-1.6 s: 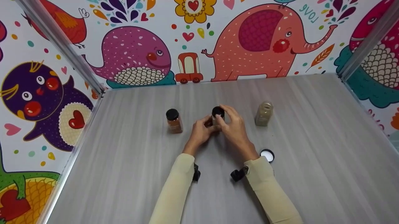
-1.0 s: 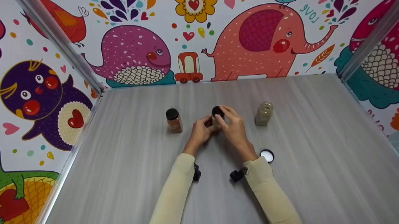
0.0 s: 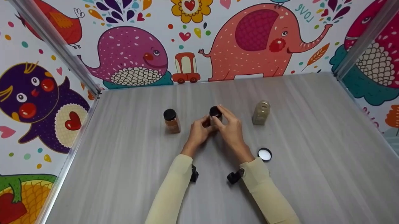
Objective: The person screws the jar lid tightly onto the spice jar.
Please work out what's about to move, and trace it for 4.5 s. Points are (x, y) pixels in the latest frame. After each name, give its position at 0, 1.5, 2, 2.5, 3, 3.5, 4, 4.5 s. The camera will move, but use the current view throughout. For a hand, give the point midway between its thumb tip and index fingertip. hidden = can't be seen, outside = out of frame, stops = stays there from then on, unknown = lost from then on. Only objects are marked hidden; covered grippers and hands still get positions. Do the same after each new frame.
left hand: (214, 122) (230, 138) (245, 132) (252, 123) (255, 118) (259, 115) stops
right hand: (216, 114) (245, 141) (256, 148) (259, 152) (262, 155) (263, 156) stops

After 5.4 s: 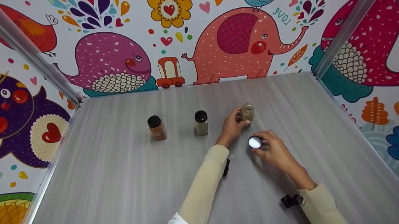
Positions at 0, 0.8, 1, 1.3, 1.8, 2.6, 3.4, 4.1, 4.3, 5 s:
black jar lid with white liner: (255, 142) (262, 122) (261, 120) (261, 116) (261, 108) (251, 103) (249, 105) stops
right hand: (253, 145) (261, 125) (261, 122) (260, 118) (261, 111) (249, 105) (248, 107) (247, 109) stops

